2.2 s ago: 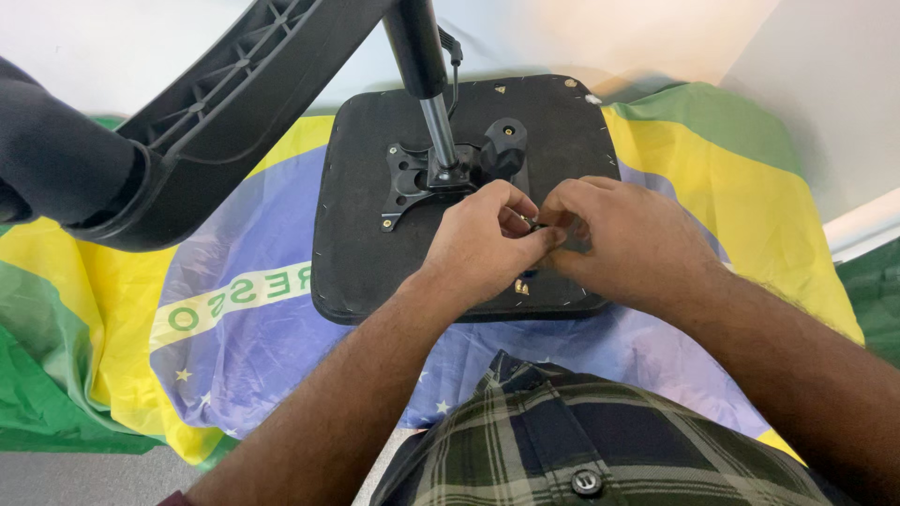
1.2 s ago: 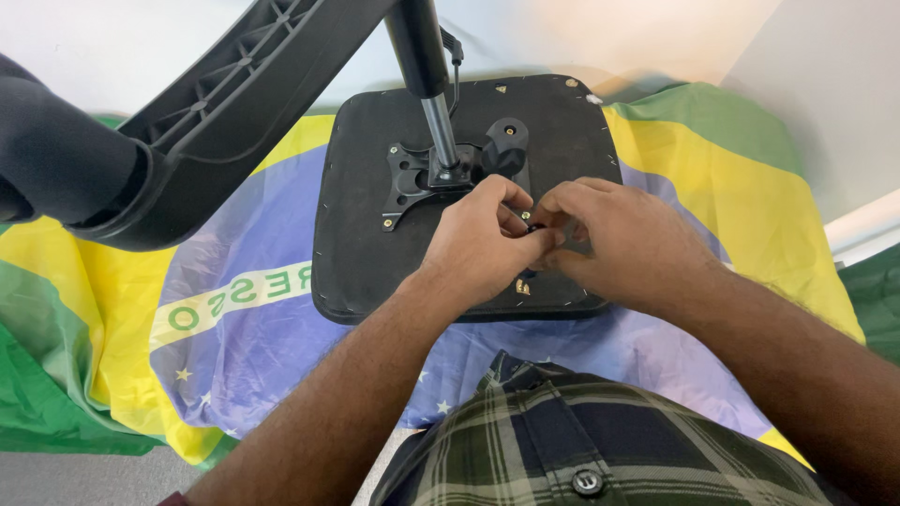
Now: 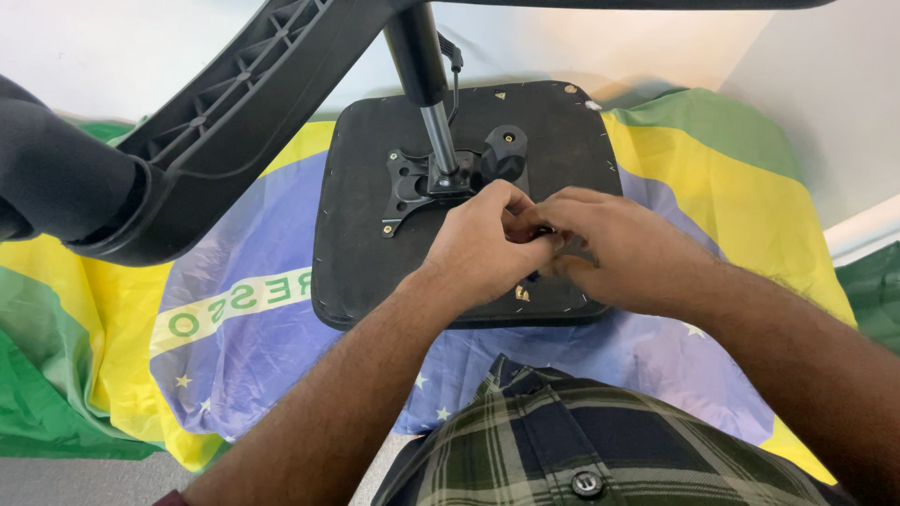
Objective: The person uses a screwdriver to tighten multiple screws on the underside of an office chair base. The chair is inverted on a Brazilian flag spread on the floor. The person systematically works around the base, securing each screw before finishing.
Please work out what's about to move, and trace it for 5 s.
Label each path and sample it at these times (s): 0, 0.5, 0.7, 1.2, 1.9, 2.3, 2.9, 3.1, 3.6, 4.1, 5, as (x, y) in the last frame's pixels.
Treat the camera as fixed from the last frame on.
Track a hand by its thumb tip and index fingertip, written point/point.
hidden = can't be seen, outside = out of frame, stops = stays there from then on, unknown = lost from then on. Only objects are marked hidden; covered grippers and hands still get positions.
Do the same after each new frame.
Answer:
black-handled screwdriver: (537, 253) (534, 257) (531, 272) (537, 257) (530, 247) (531, 257) (527, 249) (526, 251) (521, 242) (473, 221) (482, 349)
small metal screw: hidden hidden hidden hidden hidden hidden hidden hidden hidden (689, 308) (624, 283)
left hand: (557, 244)/(527, 217) (562, 246)/(521, 215) (563, 253)/(518, 225) (572, 256)/(523, 225) (552, 248)/(514, 203) (551, 255)/(502, 201) (536, 247)/(516, 219) (536, 252)/(516, 224) (538, 246)/(516, 228) (502, 223)/(494, 222) (474, 350)/(510, 317)
right hand: (543, 272)/(513, 225) (535, 279)/(539, 242) (549, 279)/(523, 239) (551, 277)/(541, 246) (532, 258)/(535, 228) (555, 254)/(513, 222) (533, 253)/(519, 221) (529, 254)/(527, 223) (592, 289)/(596, 267) (683, 322)/(692, 304) (634, 297)/(633, 279)

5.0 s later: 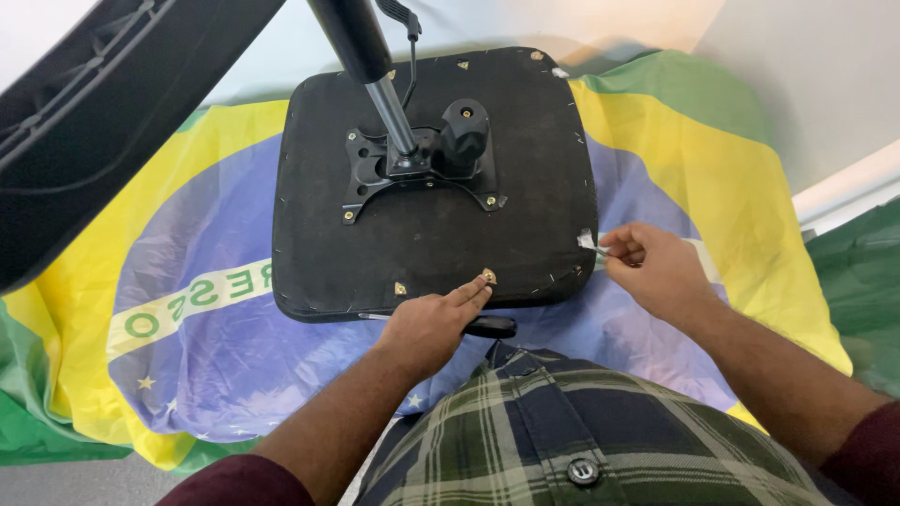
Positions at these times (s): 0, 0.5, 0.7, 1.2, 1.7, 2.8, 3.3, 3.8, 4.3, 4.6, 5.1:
black-handled screwdriver: (457, 325) (464, 315) (465, 316) (466, 316) (468, 315) (465, 314) (464, 309) (507, 286) (645, 235) (685, 212) (676, 222)
small metal screw: (599, 250) (558, 277) (558, 288) (569, 282) hidden hidden hidden (627, 266) (627, 266) (619, 271) (615, 266)
left hand: (449, 326)/(485, 290) (457, 320)/(492, 271) (455, 322)/(492, 276) (466, 328)/(492, 278) (468, 328)/(497, 279) (467, 327)/(496, 280) (464, 317)/(506, 278) (514, 299)/(507, 294) (586, 301)/(565, 261) (590, 277)/(572, 251) (590, 272)/(589, 266)
right hand: (609, 264)/(608, 246) (570, 275)/(564, 267) (569, 285)/(562, 274) (573, 275)/(573, 267) (584, 274)/(585, 267) (571, 280)/(590, 266) (582, 264)/(586, 267) (583, 257)/(591, 228) (656, 240)/(672, 193) (700, 207)/(725, 162) (681, 225)/(704, 179)

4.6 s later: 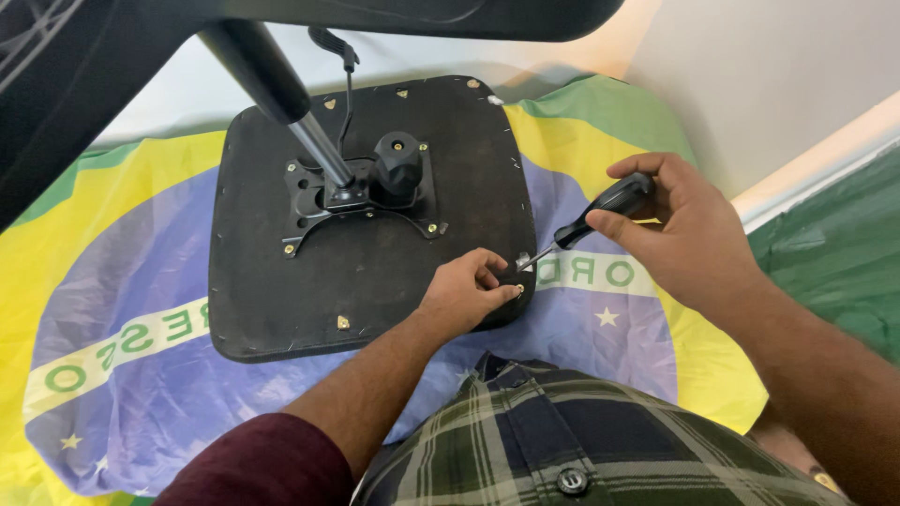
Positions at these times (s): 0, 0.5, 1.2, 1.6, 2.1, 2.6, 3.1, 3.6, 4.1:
black-handled screwdriver: (584, 226) (574, 236) (560, 249) (554, 255) (540, 256) (538, 254) (545, 238) (530, 240) (524, 242)
left hand: (516, 293)/(500, 268) (516, 288)/(517, 282) (512, 286)/(520, 284) (515, 285)/(520, 284) (525, 292)/(519, 281) (521, 290)/(520, 283) (509, 260)/(508, 255) (549, 223)/(526, 212) (536, 216)/(514, 173)
right hand: (594, 221)/(615, 177) (578, 239)/(597, 194) (564, 268)/(552, 226) (548, 275)/(549, 236) (539, 280)/(532, 236) (537, 275)/(519, 236) (523, 255)/(539, 220) (503, 265)/(544, 230) (529, 229)/(524, 204)

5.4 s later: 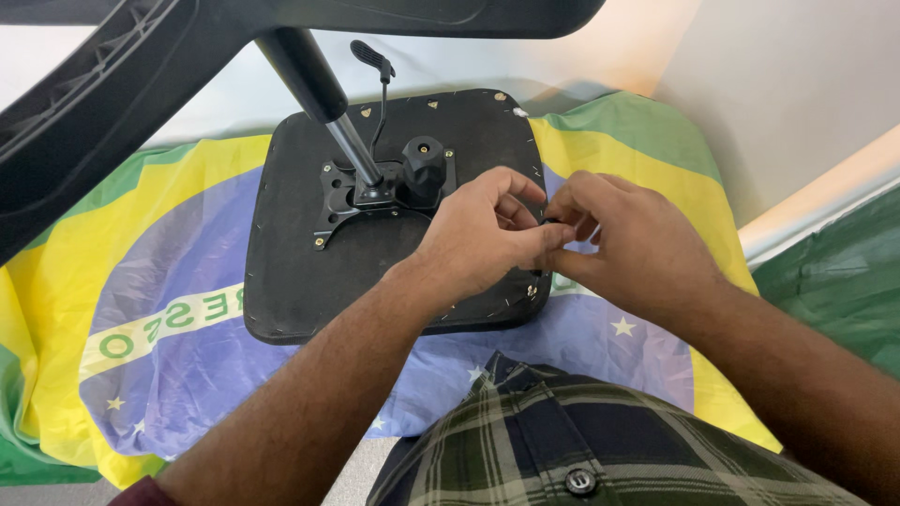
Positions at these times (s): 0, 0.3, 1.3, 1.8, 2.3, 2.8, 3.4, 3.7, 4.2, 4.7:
left hand: (562, 238)/(533, 204) (568, 241)/(538, 195) (561, 239)/(536, 203) (562, 228)/(535, 210) (560, 229)/(540, 206) (558, 229)/(537, 210) (566, 235)/(541, 192) (562, 237)/(537, 211) (563, 233)/(537, 204) (562, 234)/(535, 228)
right hand: (538, 265)/(556, 224) (553, 261)/(545, 223) (547, 257)/(555, 223) (538, 259)/(555, 223) (541, 252)/(562, 221) (547, 251)/(557, 219) (542, 269)/(535, 228) (540, 270)/(560, 227) (537, 267)/(543, 217) (538, 261)/(540, 213)

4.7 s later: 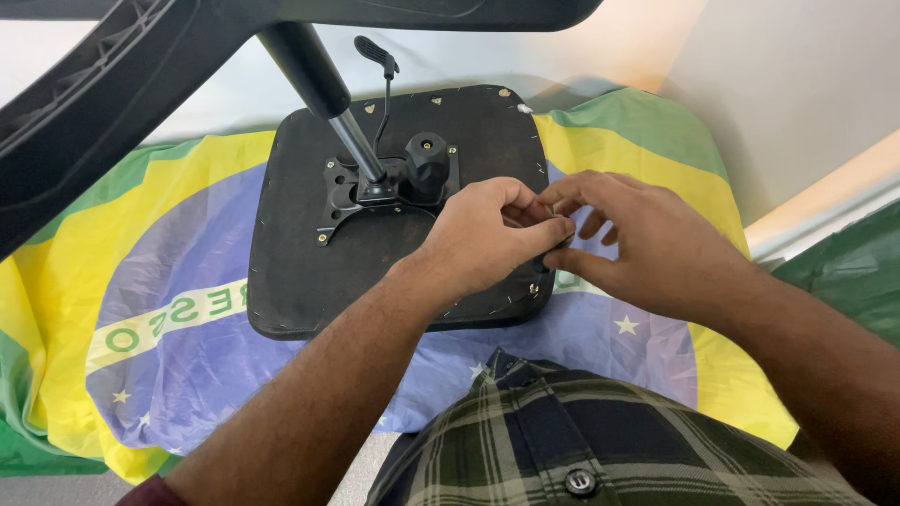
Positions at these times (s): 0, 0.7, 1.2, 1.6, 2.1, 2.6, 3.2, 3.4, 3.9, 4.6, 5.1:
left hand: (566, 230)/(538, 224) (571, 238)/(537, 226) (578, 242)/(540, 229) (574, 238)/(542, 201) (574, 226)/(537, 202) (568, 213)/(537, 187) (559, 222)/(534, 204) (555, 212)/(538, 178) (562, 225)/(548, 182) (554, 223)/(519, 202) (553, 224)/(527, 190)
right hand: (542, 257)/(543, 208) (550, 256)/(580, 229) (561, 255)/(575, 227) (558, 261)/(552, 221) (554, 245)/(554, 214) (550, 235)/(553, 206) (537, 246)/(566, 211) (539, 254)/(537, 203) (542, 257)/(536, 212) (548, 246)/(562, 217) (541, 246)/(538, 206)

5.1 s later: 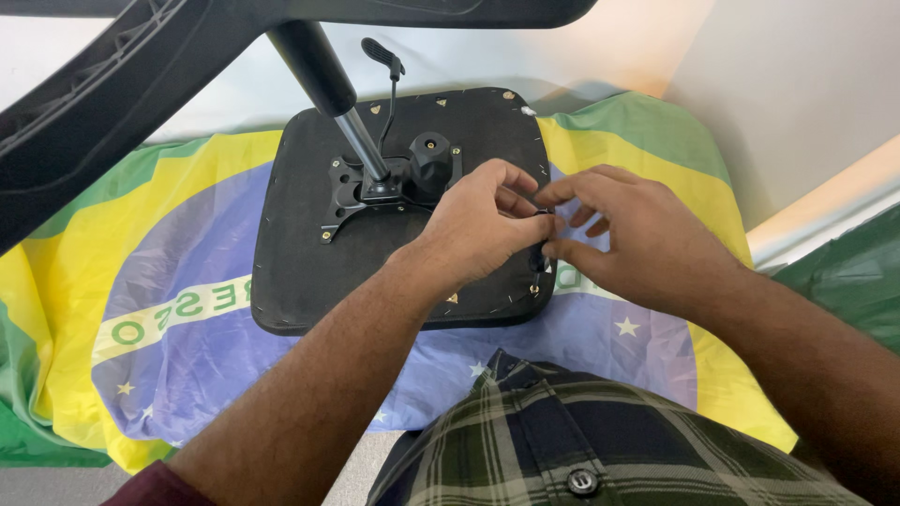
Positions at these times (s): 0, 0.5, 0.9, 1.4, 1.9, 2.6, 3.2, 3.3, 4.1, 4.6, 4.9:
left hand: (553, 226)/(528, 192) (555, 225)/(534, 183) (561, 224)/(530, 215) (562, 238)/(532, 187) (570, 231)/(542, 198) (562, 224)/(535, 189) (554, 223)/(525, 206) (558, 225)/(529, 216) (562, 227)/(525, 204) (558, 224)/(522, 206) (553, 218)/(528, 184)
right hand: (541, 248)/(538, 208) (540, 252)/(532, 212) (540, 259)/(548, 205) (549, 260)/(543, 211) (548, 267)/(542, 212) (551, 251)/(550, 215) (549, 248)/(561, 217) (540, 254)/(556, 215) (547, 248)/(565, 217) (551, 246)/(557, 215) (546, 246)/(538, 209)

